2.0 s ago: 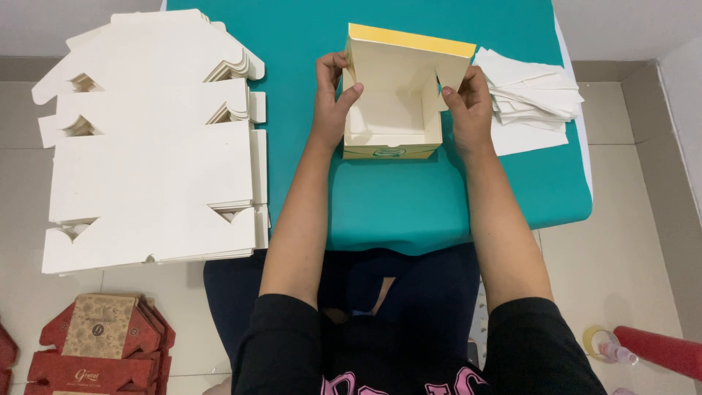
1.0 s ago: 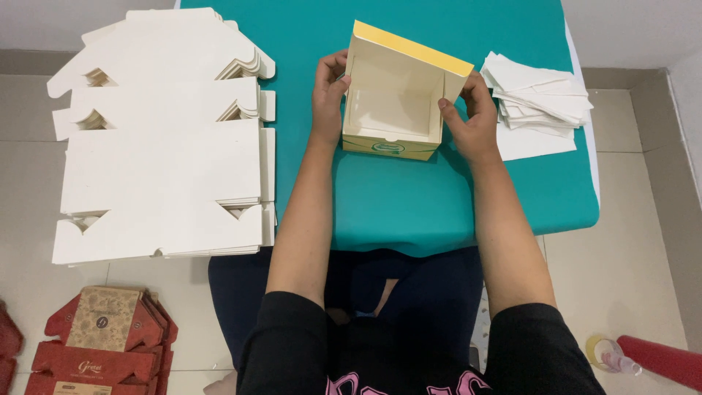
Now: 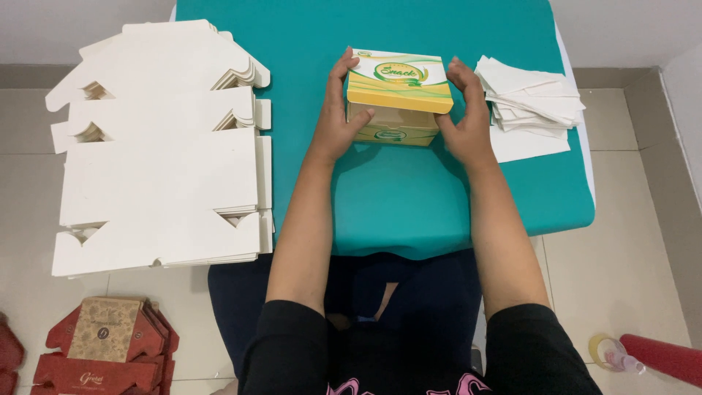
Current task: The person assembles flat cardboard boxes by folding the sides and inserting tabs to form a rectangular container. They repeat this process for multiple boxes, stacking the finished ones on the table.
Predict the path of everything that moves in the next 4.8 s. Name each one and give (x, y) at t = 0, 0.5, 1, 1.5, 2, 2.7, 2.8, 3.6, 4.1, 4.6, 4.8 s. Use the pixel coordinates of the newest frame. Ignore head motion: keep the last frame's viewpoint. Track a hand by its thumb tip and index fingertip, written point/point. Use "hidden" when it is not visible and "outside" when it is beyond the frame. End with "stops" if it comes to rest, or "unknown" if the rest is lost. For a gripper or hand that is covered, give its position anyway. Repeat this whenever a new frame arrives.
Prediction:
assembled yellow snack box: (397, 95) (401, 91) (401, 88) (401, 88) (403, 85) outside outside (569, 25) stops
flat die-cut snack box blank: (158, 145) (158, 145) (158, 145) (158, 145) (158, 145) (158, 145) (158, 145) (158, 145) (158, 145) (248, 108) (236, 127)
left hand: (373, 108)/(358, 62) (362, 104)/(367, 71) (366, 113)/(370, 72) (353, 106)/(338, 54) (350, 83)/(336, 77) outside outside (419, 115)/(406, 80) (182, 178)/(167, 134) (129, 221)/(125, 194) (131, 259)/(108, 209)
right hand: (442, 107)/(450, 67) (447, 105)/(435, 81) (445, 107)/(428, 92) (450, 110)/(454, 64) (441, 108)/(449, 86) (601, 3)/outside (592, 6)/outside (553, 38)/outside (297, 180)/(301, 143) (289, 215)/(289, 191) (276, 228)/(274, 205)

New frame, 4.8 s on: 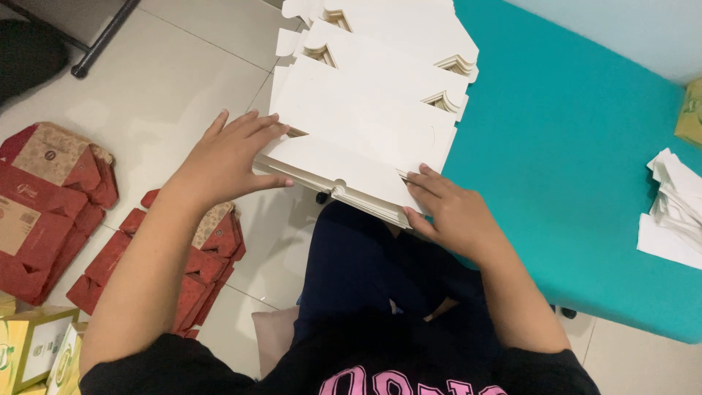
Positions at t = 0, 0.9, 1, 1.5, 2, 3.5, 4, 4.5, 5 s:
flat die-cut snack box blank: (375, 101) (472, 119) (515, 133) (529, 170) (524, 167) (523, 165) (523, 165) (522, 164) (516, 199)
left hand: (294, 184)/(286, 132) (423, 206)/(439, 194) (461, 221)/(476, 212) (519, 234)/(525, 201) (528, 260)/(532, 221) (508, 259)/(515, 226) (523, 273)/(537, 239) (504, 254)/(502, 214) (512, 306)/(534, 275)
right hand: (407, 210)/(408, 189) (547, 220)/(536, 208) (568, 253)/(563, 238) (568, 260)/(587, 257) (529, 243)/(550, 221) (550, 252)/(559, 231) (547, 252)/(558, 231) (518, 246)/(531, 221) (521, 289)/(514, 267)

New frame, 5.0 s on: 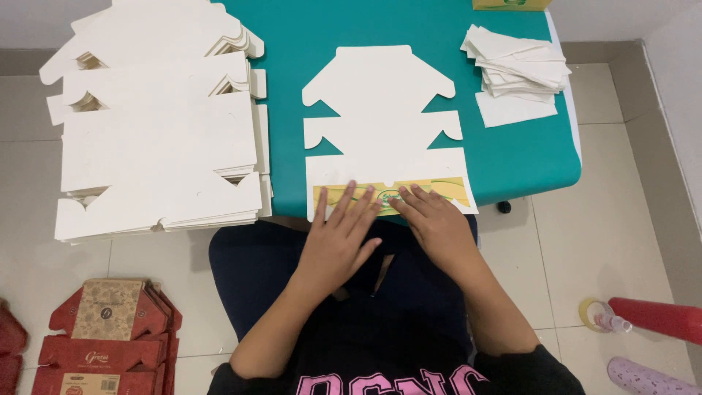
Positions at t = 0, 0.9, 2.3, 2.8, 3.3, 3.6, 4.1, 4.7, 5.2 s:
flat die-cut snack box blank: (385, 137) (385, 128) (384, 128) (384, 129) (385, 129) (384, 128) (385, 127) (386, 134) (414, 121)
left hand: (385, 239)/(384, 201) (406, 208)/(391, 166) (379, 223)/(358, 178) (373, 220)/(359, 179) (376, 218)/(359, 178) (372, 218)/(359, 179) (338, 165)/(294, 138) (338, 182)/(297, 144) (353, 162)/(305, 126)
right hand: (404, 217)/(391, 201) (391, 110)/(392, 109) (396, 175)/(393, 170) (384, 181)/(380, 174) (397, 179)/(394, 168) (370, 183)/(362, 170) (419, 175)/(466, 131) (427, 171)/(480, 147) (445, 191)/(462, 172)

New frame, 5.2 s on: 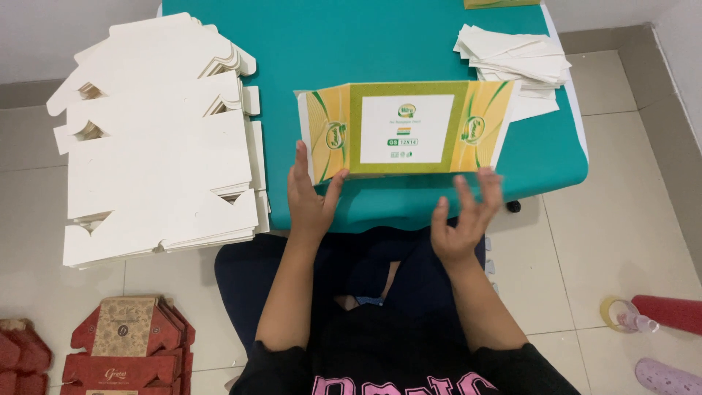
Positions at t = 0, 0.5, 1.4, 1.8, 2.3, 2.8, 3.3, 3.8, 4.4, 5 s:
flat die-cut snack box blank: (404, 128) (380, 115) (381, 121) (381, 122) (380, 122) (380, 120) (379, 118) (378, 117) (440, 92) (438, 88)
left hand: (346, 173)/(293, 141) (363, 171)/(332, 136) (384, 230)/(373, 181) (384, 225)/(373, 182) (384, 224)/(372, 181) (390, 222)/(370, 181) (393, 236)/(380, 181) (386, 236)/(378, 184) (399, 230)/(379, 181) (334, 193)/(301, 157)
right hand: (442, 196)/(457, 176) (393, 187)/(390, 167) (442, 174)/(438, 174) (376, 193)/(376, 182) (417, 182)/(413, 177) (417, 182)/(412, 175) (418, 176)/(414, 174) (452, 147)/(448, 137) (517, 133)/(506, 130) (418, 175)/(395, 151)

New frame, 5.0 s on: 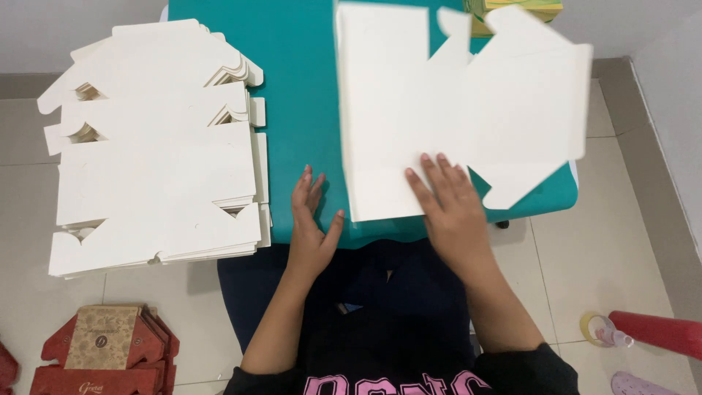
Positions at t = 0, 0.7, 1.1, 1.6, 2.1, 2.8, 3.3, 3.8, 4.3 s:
flat die-cut snack box blank: (450, 115) (397, 144) stops
left hand: (341, 211)/(311, 174) (311, 178)/(293, 164) (307, 185)/(308, 183) (319, 210)/(319, 184) (326, 201)/(319, 185) (328, 200)/(318, 187) (352, 209)/(342, 183) stops
right hand: (425, 197)/(405, 173) (334, 220)/(334, 184) (323, 214)/(322, 178) (328, 207)/(325, 185) (332, 210)/(325, 183) (379, 180)/(383, 174) (368, 190)/(365, 179) (389, 193)/(384, 180) (379, 206)/(383, 182)

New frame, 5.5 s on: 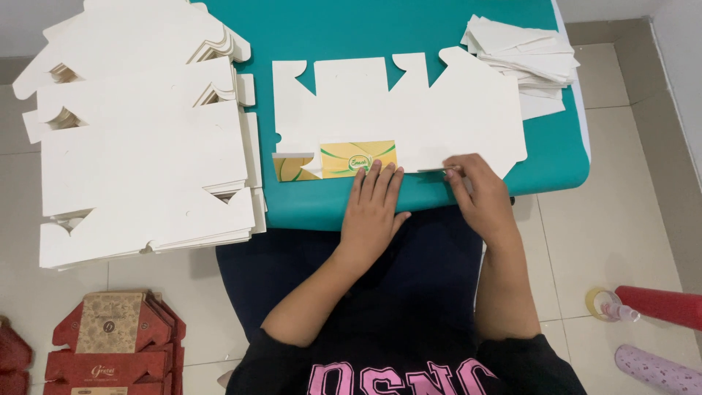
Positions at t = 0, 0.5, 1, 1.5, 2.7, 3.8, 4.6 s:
flat die-cut snack box blank: (397, 118) (398, 120) (397, 121) (395, 119) (394, 119) (388, 118) (390, 152)
left hand: (409, 214)/(401, 169) (419, 206)/(406, 169) (418, 210)/(403, 170) (436, 213)/(428, 161) (441, 221)/(448, 165) (439, 220)/(449, 165) (422, 218)/(442, 217)
right hand: (448, 171)/(443, 165) (414, 181)/(411, 169) (430, 181)/(422, 170) (486, 166)/(507, 147) (486, 156)/(518, 131) (486, 113)/(498, 105) (530, 190)/(518, 181)

